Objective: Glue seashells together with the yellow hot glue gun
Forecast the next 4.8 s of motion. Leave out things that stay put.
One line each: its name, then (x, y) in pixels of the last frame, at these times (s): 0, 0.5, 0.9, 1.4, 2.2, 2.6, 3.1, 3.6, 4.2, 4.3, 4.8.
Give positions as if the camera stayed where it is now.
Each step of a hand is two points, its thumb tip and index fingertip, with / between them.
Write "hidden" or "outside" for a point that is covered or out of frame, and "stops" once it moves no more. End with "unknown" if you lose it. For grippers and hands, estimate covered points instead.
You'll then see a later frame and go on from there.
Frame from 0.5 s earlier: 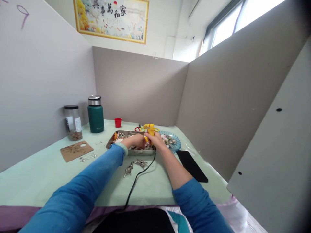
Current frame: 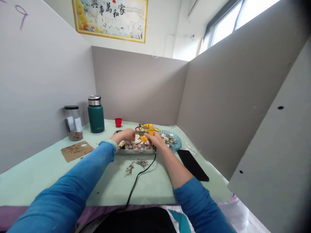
left hand: (133, 141)/(134, 140) (130, 135)/(131, 135) (133, 142)/(135, 142) (122, 140)/(123, 141) (129, 134)/(130, 134) (132, 137)/(131, 136) (133, 138)/(130, 139) (122, 138)/(121, 139) (139, 144)/(134, 145) (140, 144)/(137, 145) (130, 137)/(128, 138)

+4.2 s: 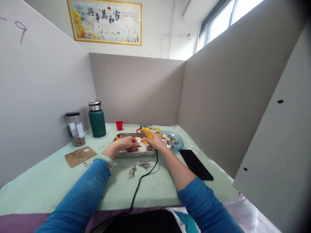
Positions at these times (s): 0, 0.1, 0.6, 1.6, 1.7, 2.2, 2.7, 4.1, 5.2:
yellow hot glue gun: (149, 134) (149, 134) (149, 134) (142, 132) stops
left hand: (141, 146)/(136, 147) (142, 146)/(139, 147) (131, 139)/(130, 140) (131, 135)/(129, 134) stops
right hand: (144, 138)/(147, 140) (144, 139)/(147, 140) (144, 139)/(147, 140) (141, 138)/(141, 142) stops

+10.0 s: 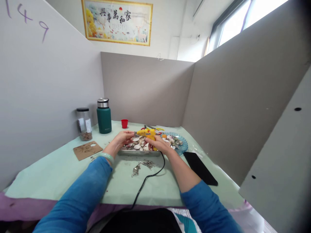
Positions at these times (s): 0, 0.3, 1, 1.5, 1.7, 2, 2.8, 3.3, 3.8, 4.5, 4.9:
yellow hot glue gun: (148, 133) (148, 133) (147, 133) (147, 133) (147, 133) (147, 133) (147, 134) (147, 133) (148, 133) (150, 137) (148, 141)
left hand: (135, 135)/(133, 133) (135, 135)/(133, 133) (135, 134)/(133, 133) (135, 135)/(133, 133) (135, 135)/(134, 134) (135, 135)/(134, 134) (135, 135)/(133, 133) (135, 134)/(133, 133) (135, 142)/(135, 140) (141, 144)/(140, 141) (137, 130)/(135, 130)
right hand: (145, 139)/(146, 143) (145, 139)/(146, 143) (145, 139)/(145, 144) (145, 139)/(145, 144) (145, 140)/(145, 144) (145, 139)/(145, 144) (145, 139)/(145, 144) (145, 140)/(145, 144) (145, 139)/(146, 142) (147, 142)/(149, 140) (146, 149)/(149, 144)

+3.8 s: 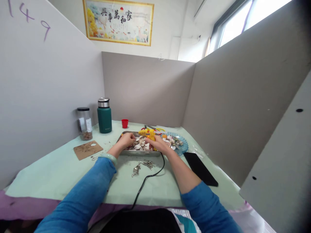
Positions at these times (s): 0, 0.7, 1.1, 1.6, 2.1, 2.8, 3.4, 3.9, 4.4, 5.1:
yellow hot glue gun: (148, 133) (150, 137) (148, 141) (148, 145) stops
small gray-white seashell: (135, 137) (136, 134) (136, 132) (145, 130) (144, 131) (144, 132) stops
left hand: (136, 142)/(135, 140) (141, 143)/(141, 141) (138, 130)/(135, 130) (147, 129)/(145, 130) (145, 131)/(143, 132) (145, 133)/(144, 133) stops
right hand: (145, 139)/(146, 142) (147, 142)/(150, 140) (146, 149)/(149, 144) (148, 131)/(147, 134) (148, 134)/(149, 132) (148, 133)/(147, 132) (148, 135)/(147, 135) stops

